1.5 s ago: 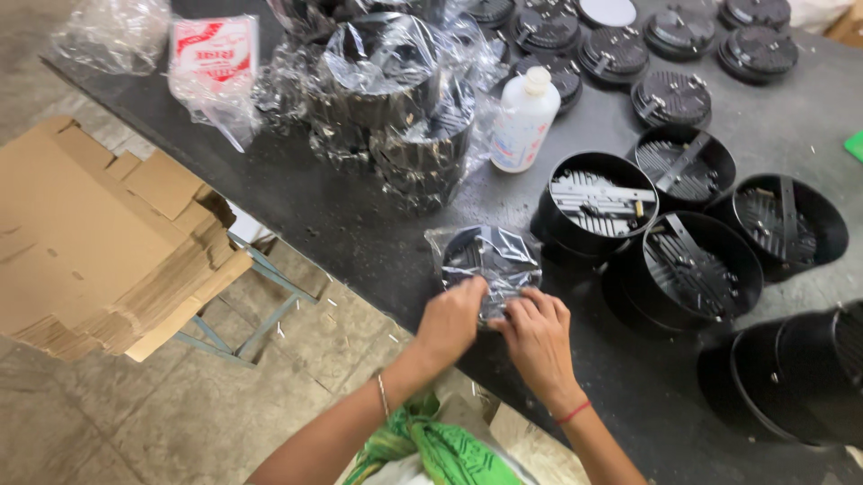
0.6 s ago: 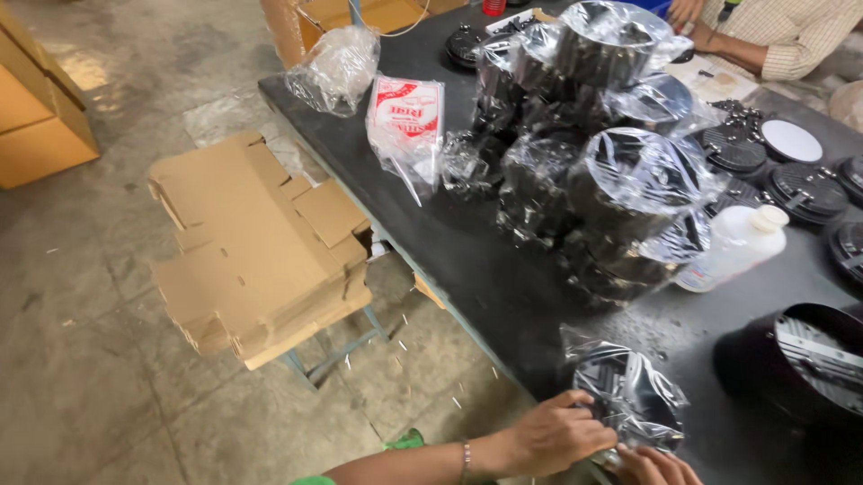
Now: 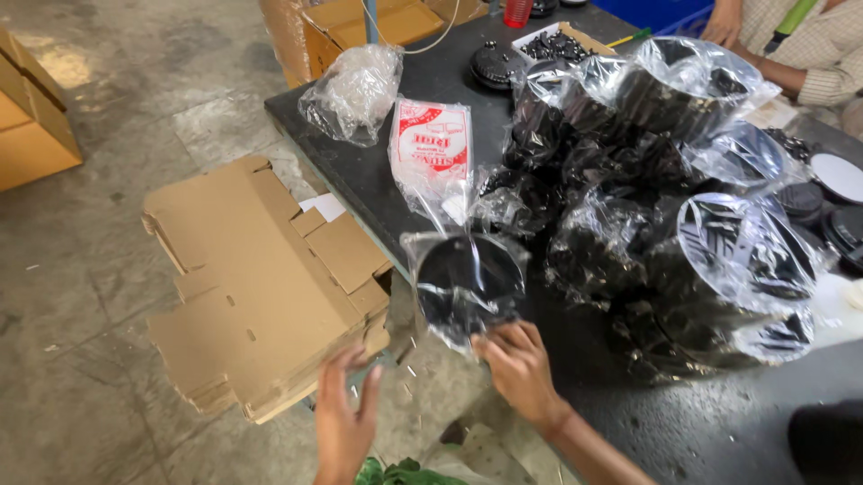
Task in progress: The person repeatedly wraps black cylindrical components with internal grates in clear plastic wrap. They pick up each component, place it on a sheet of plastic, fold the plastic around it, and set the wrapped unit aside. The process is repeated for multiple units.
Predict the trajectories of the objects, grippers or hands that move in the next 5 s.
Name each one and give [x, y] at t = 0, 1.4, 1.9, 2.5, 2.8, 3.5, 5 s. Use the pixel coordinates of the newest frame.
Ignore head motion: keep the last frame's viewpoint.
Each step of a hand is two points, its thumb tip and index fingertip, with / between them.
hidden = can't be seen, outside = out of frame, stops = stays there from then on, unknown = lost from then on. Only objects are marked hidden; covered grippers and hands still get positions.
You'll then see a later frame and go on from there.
black cylindrical component wrapped in clear plastic: [469, 287] [520, 194] stops
red and white printed plastic packet: [433, 151] [426, 142] [437, 149] [447, 137] [460, 124] stops
bundle of clear plastic bags: [356, 92] [356, 92] [356, 92] [356, 92] [356, 92] [365, 109] hidden
left hand: [377, 371]/[360, 349] [432, 200]/[420, 164] [419, 190]/[424, 181] [436, 203]/[433, 165] [459, 183]/[450, 144] [385, 166]/[372, 156] [596, 359]/[580, 310]
right hand: [490, 350]/[477, 337] [435, 230]/[449, 214] [438, 205]/[441, 206] [441, 185]/[450, 167] [434, 248]/[434, 232] [391, 332]/[385, 324] outside

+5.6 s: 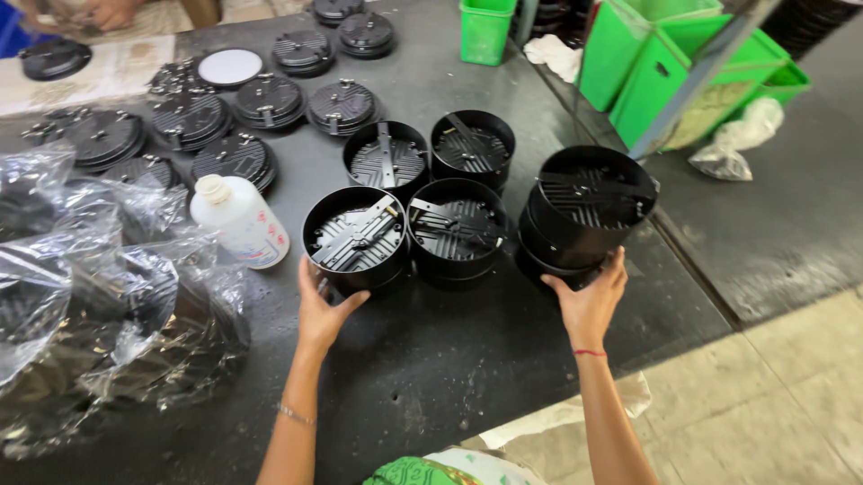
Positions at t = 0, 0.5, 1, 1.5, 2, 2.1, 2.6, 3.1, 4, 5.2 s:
black cylindrical component with grate: [355, 236] [370, 236] [402, 238] [415, 222] stops
tall stack of black cylindrical components: [585, 213] [590, 191] [576, 204] stops
short stack of black cylindrical components: [457, 229] [471, 226] [498, 223] [511, 215] stops
left hand: [365, 295]/[308, 255] [385, 299]/[325, 249] [421, 299]/[350, 257] [435, 287]/[366, 245] outside outside outside outside outside [124, 452]/[132, 448]
right hand: [546, 277]/[623, 248] [562, 260]/[621, 230] [555, 274]/[586, 248] [524, 268]/[532, 248] [337, 359]/[330, 346] [303, 391]/[293, 382] outside outside outside [326, 339]/[319, 351]

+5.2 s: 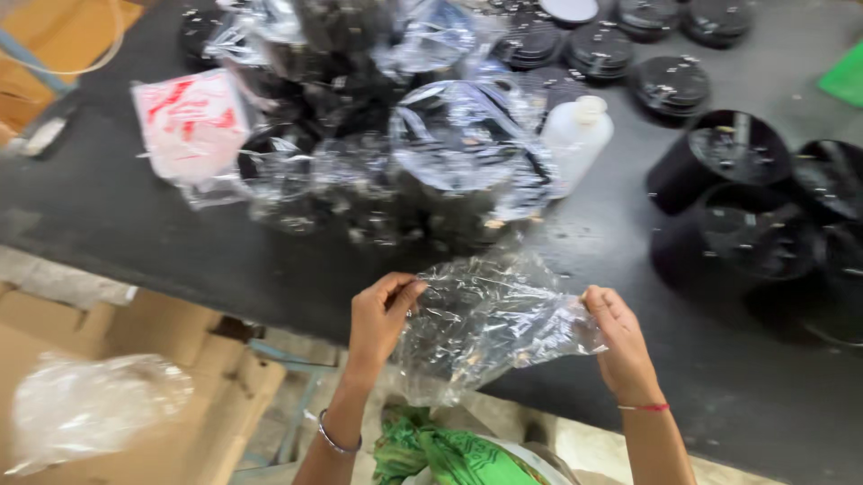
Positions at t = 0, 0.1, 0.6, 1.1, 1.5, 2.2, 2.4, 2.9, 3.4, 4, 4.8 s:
clear plastic bag: [496, 323] [527, 329] [621, 365] [629, 353] [624, 338] [555, 318] [567, 310] [591, 313] [579, 322] [568, 320] [549, 331]
left hand: [421, 284]/[420, 284] [459, 284]/[458, 283] [517, 330]/[514, 325] [532, 348]/[529, 343] [518, 330]/[515, 329] [484, 327]/[457, 322] [496, 333]/[485, 336] [502, 333]/[498, 338] [472, 315]/[472, 326] [471, 352]/[448, 333] [645, 345]/[605, 295]
right hand: [594, 290]/[576, 296] [640, 293]/[621, 293] [708, 320]/[700, 324] [717, 328]/[711, 334] [713, 321]/[715, 324] [677, 387]/[690, 362] [662, 361]/[660, 352] [668, 331]/[698, 305] [672, 371]/[671, 372] [663, 376]/[665, 376] [639, 419]/[624, 408]

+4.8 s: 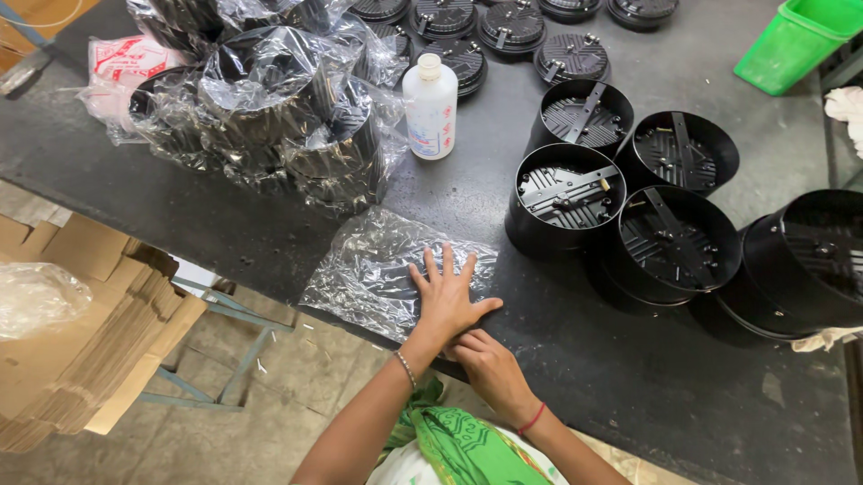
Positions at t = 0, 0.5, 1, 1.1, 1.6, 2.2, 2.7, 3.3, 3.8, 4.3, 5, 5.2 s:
black cylindrical component with grate: [568, 191] [568, 191] [550, 205] [534, 230] [495, 357] [491, 342] [486, 327] [475, 302] [473, 324] [473, 315] [465, 310] [461, 305]
clear plastic bag: [398, 276] [399, 280] [395, 282] [388, 278] [414, 258] [435, 243] [434, 246] [381, 280] [384, 263] [398, 260] [406, 255] [423, 251]
left hand: [496, 303]/[469, 253] [458, 275]/[451, 271] [448, 285]/[464, 267] [438, 290]/[464, 261] [446, 304]/[499, 282] [479, 329]/[518, 295] [424, 334]/[422, 328] [453, 271]/[444, 262] [510, 268]/[506, 265] [494, 297]/[487, 287] [450, 364]/[412, 322] [428, 351]/[408, 316]
right hand: [460, 362]/[449, 351] [465, 352]/[463, 336] [561, 240]/[558, 228] [578, 273]/[571, 262] [574, 398]/[551, 380] [550, 372]/[531, 364] [507, 381]/[492, 362] [523, 347]/[493, 334] [517, 371]/[488, 356] [516, 365]/[491, 350] [511, 339]/[497, 272] [503, 340]/[505, 293]

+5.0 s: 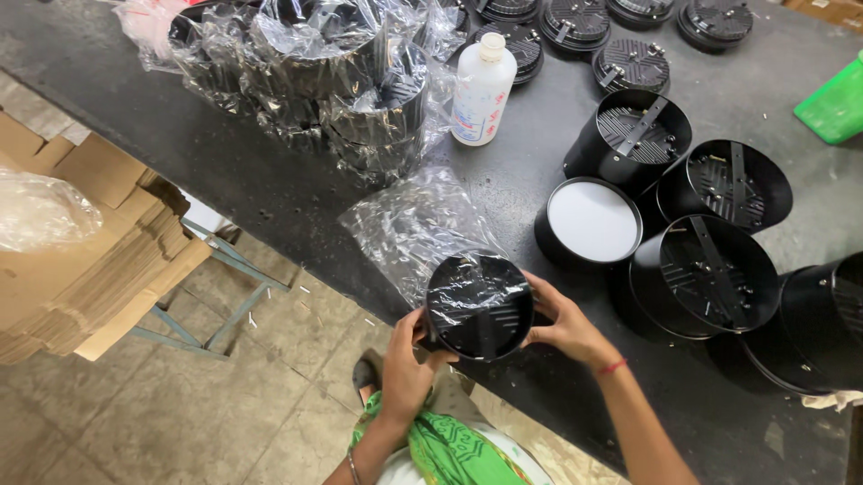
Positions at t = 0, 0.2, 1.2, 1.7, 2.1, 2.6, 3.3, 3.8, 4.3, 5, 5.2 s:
bundle of clear plastic bags: [45, 210] [45, 210] [45, 210] [45, 210] [45, 210] [45, 210] [45, 210] [45, 210] [36, 212] [78, 214] [89, 216]
black cylindrical component with grate: [479, 306] [476, 299] [476, 242] [480, 250] [479, 250] [469, 240] [467, 233] [487, 174] hidden hidden hidden
clear plastic bag: [429, 240] [447, 238] [476, 261] [476, 258] [476, 255] [461, 239] [458, 225] [475, 168] hidden hidden hidden
left hand: [456, 357]/[424, 309] [435, 339]/[421, 301] [414, 321]/[420, 316] [434, 313]/[468, 291] [446, 293]/[457, 287] [463, 259]/[461, 249] [461, 292]/[464, 262] [264, 246]/[235, 210] [52, 230]/[36, 201] [82, 253]/[93, 214] [87, 251]/[95, 211]
right hand: [521, 343]/[517, 273] [512, 342]/[521, 295] [534, 314]/[533, 307] [503, 333]/[528, 279] [516, 311]/[531, 296] [481, 307]/[493, 270] [488, 284]/[481, 268] [473, 200]/[474, 188] [313, 207]/[304, 187] [90, 239]/[99, 241] [94, 246]/[101, 243]

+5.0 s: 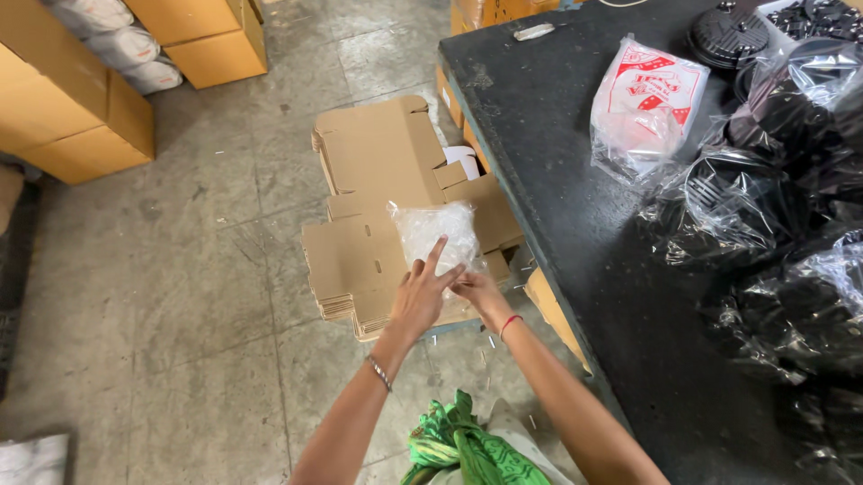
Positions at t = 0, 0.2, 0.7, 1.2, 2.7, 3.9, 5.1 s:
bundle of clear plastic bags: [437, 238] [438, 241] [419, 212] [413, 222] [413, 222] hidden hidden
clear plastic bag: hidden hidden [557, 332] outside outside outside outside
left hand: [433, 289]/[463, 265] [427, 277]/[453, 247] [404, 252]/[412, 218] [695, 435]/[686, 412] outside outside outside
right hand: [443, 279]/[442, 276] [443, 287]/[445, 283] [608, 395]/[610, 389] outside outside outside outside

